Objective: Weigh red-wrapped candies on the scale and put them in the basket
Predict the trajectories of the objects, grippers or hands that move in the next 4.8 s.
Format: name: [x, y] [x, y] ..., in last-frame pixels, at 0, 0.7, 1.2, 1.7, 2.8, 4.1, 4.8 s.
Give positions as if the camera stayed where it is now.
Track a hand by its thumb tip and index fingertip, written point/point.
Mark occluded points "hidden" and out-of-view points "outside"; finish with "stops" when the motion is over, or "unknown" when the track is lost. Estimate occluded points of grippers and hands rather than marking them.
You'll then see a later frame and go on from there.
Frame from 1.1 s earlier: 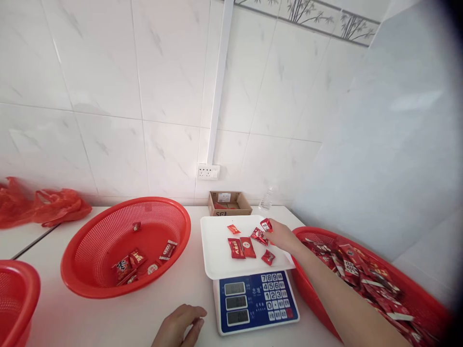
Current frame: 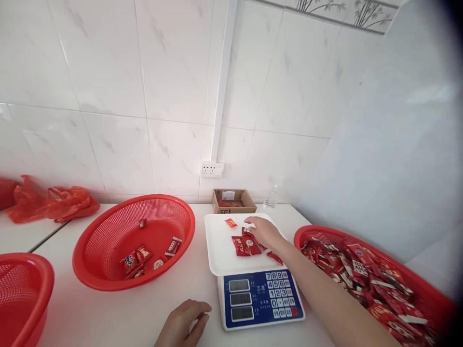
small red wrapped candy: [275, 257] [275, 255] [263, 252] stops
right hand: [251, 228]/[243, 222] [275, 253]/[273, 249] [282, 246]/[280, 244] unknown

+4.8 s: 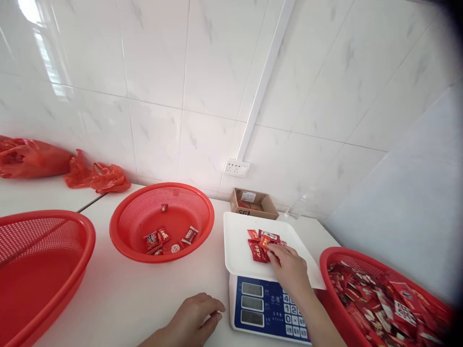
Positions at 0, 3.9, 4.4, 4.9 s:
bunch of red wrapped candies: [258, 251] [270, 253] [225, 207] [175, 223]
left hand: [217, 314]/[227, 313] [280, 266]/[272, 247] [232, 207]/[228, 209] [277, 256]/[274, 229]

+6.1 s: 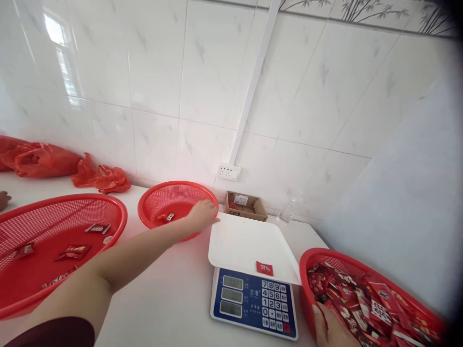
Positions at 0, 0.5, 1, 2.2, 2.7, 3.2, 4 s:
square red candy packet: hidden hidden hidden hidden [341, 298] [305, 253] [236, 245]
left hand: [221, 221]/[219, 214] [259, 273]/[270, 274] [192, 231]/[197, 226] [178, 230]/[182, 223] [199, 269]/[203, 265] [198, 267]/[202, 265] [197, 265]/[201, 264]

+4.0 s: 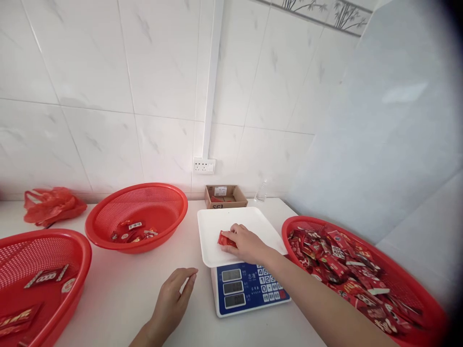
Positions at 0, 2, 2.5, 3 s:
square red candy packet: [226, 239] [245, 223] stops
right hand: [224, 248]/[221, 235] [305, 266]/[299, 257] [317, 237]/[320, 243] [280, 210]/[280, 217]

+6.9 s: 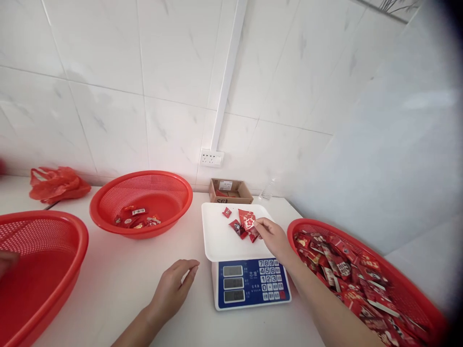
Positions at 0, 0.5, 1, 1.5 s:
dark red wrapped candy: [238, 228] [238, 228] [228, 220] [229, 227]
red candy with white pattern: [249, 222] [245, 239] [244, 243] [243, 248]
right hand: [254, 223]/[253, 230] [247, 230]/[245, 218] [222, 225]/[225, 211] [229, 229]/[228, 219]

